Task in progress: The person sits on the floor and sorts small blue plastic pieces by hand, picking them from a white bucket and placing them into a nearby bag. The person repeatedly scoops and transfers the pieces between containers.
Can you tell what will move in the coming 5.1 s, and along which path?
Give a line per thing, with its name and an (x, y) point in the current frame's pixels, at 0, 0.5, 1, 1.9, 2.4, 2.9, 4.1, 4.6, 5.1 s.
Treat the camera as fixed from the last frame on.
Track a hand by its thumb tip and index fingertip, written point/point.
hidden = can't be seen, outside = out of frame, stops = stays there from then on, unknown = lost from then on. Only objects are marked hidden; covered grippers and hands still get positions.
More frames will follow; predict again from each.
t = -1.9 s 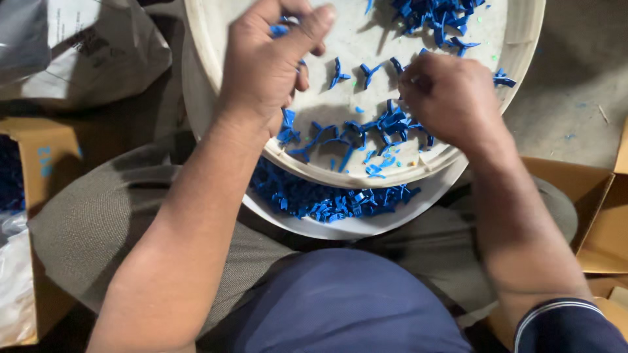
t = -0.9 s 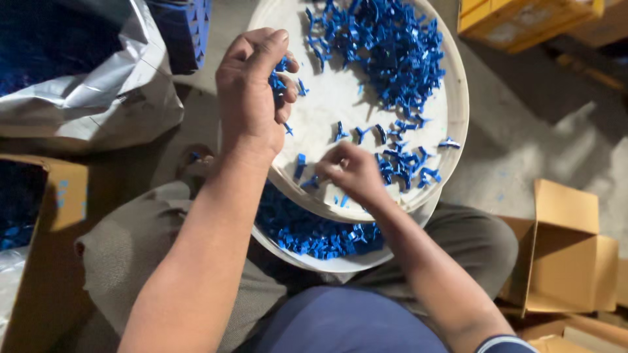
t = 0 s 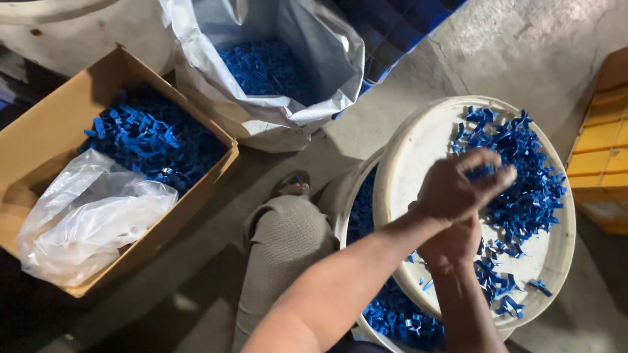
handful of blue plastic pieces: (478, 174) (423, 117) (360, 51) hidden hidden hidden hidden hidden hidden
flat blue plastic piece: hidden hidden hidden hidden hidden hidden (301, 147) (401, 239) hidden
left hand: (510, 174)/(499, 166) (532, 254)/(518, 208) (592, 190)/(571, 133) (421, 68)/(422, 63) (256, 44)/(253, 40) (250, 21)/(247, 25) (299, 142)/(300, 131) (406, 234)/(401, 222) (412, 206)/(408, 195)
right hand: (470, 201)/(448, 182) (523, 220)/(499, 191) (454, 16)/(421, 6) (449, 270)/(454, 252) (486, 268)/(494, 254) unknown

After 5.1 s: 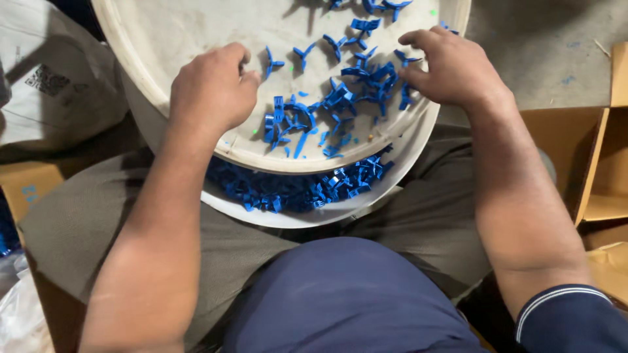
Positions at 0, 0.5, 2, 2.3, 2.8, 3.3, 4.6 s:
small pile of blue plastic pieces: (336, 101) (340, 108) (333, 117) (337, 117) (333, 127) (310, 110) (303, 125)
left hand: (257, 79)/(247, 66) (296, 139)/(277, 57) (303, 113)/(295, 66) (298, 109)/(289, 65) (304, 114)/(282, 60) (285, 137)/(280, 85) (268, 133)/(262, 96)
right hand: (401, 75)/(401, 43) (385, 55)/(386, 18) (366, 24)/(371, 9) (370, 38)/(369, 15) (337, 70)/(331, 46) (339, 141)/(309, 77) (388, 80)/(381, 53)

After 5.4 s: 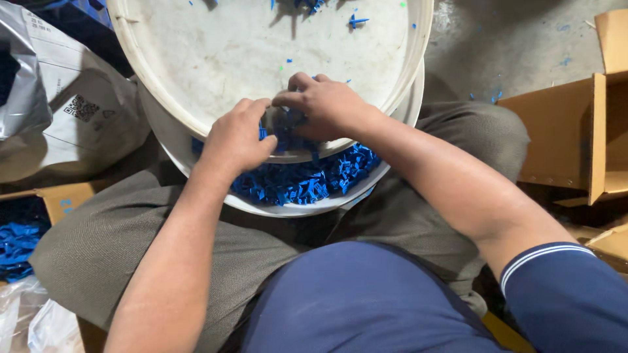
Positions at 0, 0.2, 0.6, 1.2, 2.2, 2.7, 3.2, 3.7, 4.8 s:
small pile of blue plastic pieces: (285, 126) (287, 130) (288, 130) (309, 133) (301, 139) hidden hidden hidden hidden
left hand: (273, 140)/(268, 103) (267, 136)/(272, 104) (275, 143)/(282, 113) (284, 154)/(289, 137) (285, 152)/(292, 139) (270, 156)/(286, 132) (217, 45)/(210, 30) (217, 26)/(202, 11) (240, 96)/(248, 93)
right hand: (298, 136)/(276, 101) (297, 131)/(279, 100) (302, 142)/(291, 113) (348, 125)/(335, 110) (328, 151)/(319, 141) (335, 131)/(321, 122) (380, 56)/(375, 42) (311, 72)/(299, 20) (329, 70)/(330, 58)

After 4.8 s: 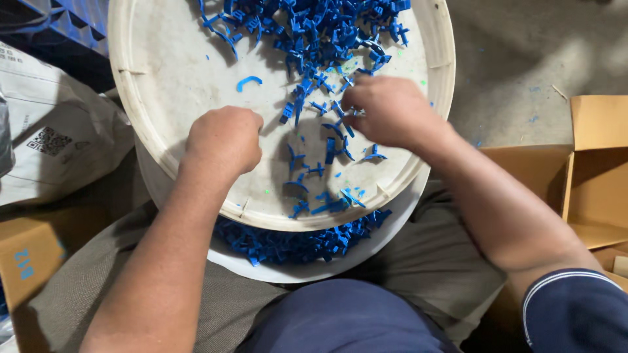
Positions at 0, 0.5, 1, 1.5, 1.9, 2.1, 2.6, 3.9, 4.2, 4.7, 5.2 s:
left hand: (247, 145)/(254, 139) (286, 141)/(271, 118) (240, 128)/(245, 126) (287, 116)/(281, 82) (276, 120)/(282, 119) (286, 117)/(289, 115) (305, 116)/(298, 114) (310, 126)/(307, 132) (301, 119)/(298, 132) (261, 84)/(257, 97) (264, 160)/(257, 149)
right hand: (344, 126)/(345, 112) (365, 130)/(365, 123) (348, 131)/(347, 115) (314, 121)/(296, 90) (310, 117)/(315, 104) (313, 116)/(316, 102) (322, 110)/(330, 106) (318, 137)/(321, 129) (317, 140)/(319, 138) (324, 121)/(322, 114) (339, 124)/(332, 110)

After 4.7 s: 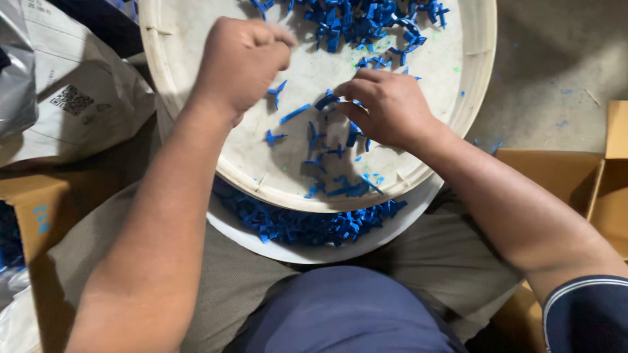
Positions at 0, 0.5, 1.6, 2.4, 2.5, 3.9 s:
bunch of blue plastic clips: hidden hidden (284, 90) (315, 124) (313, 124) (280, 118)
left hand: (283, 57)/(278, 70) (277, 139)/(271, 127) (303, 84)/(294, 81) (331, 136)/(318, 132) (325, 125)/(312, 129) (302, 63)/(303, 93)
right hand: (341, 102)/(340, 96) (355, 109)/(349, 94) (358, 141)/(356, 134) (330, 119)/(322, 98) (327, 109)/(317, 89) (316, 183)/(319, 179)

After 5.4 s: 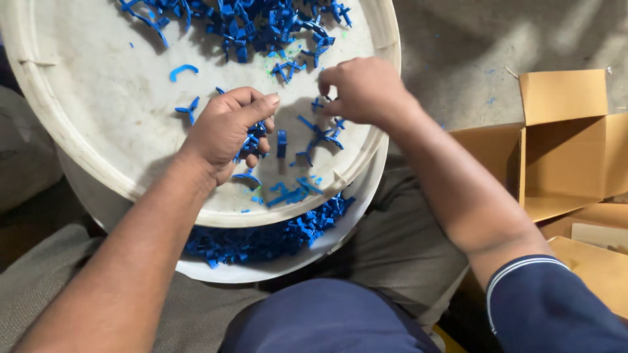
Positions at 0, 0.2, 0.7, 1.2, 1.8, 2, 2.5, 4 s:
bunch of blue plastic clips: (253, 139) (257, 136) (255, 132) (257, 136) (256, 136) (260, 138) (280, 127) (245, 130)
left hand: (274, 96)/(270, 113) (283, 108)/(277, 118) (286, 108)/(279, 118) (284, 102)/(278, 118) (269, 91)/(276, 111) (282, 111)/(274, 122) (309, 134)/(294, 138) (251, 86)/(256, 98)
right hand: (326, 104)/(327, 89) (326, 106)/(327, 85) (330, 103)/(327, 99) (336, 104)/(333, 98) (320, 101)/(323, 86) (333, 107)/(336, 92) (298, 95)/(313, 92) (310, 103)/(300, 89)

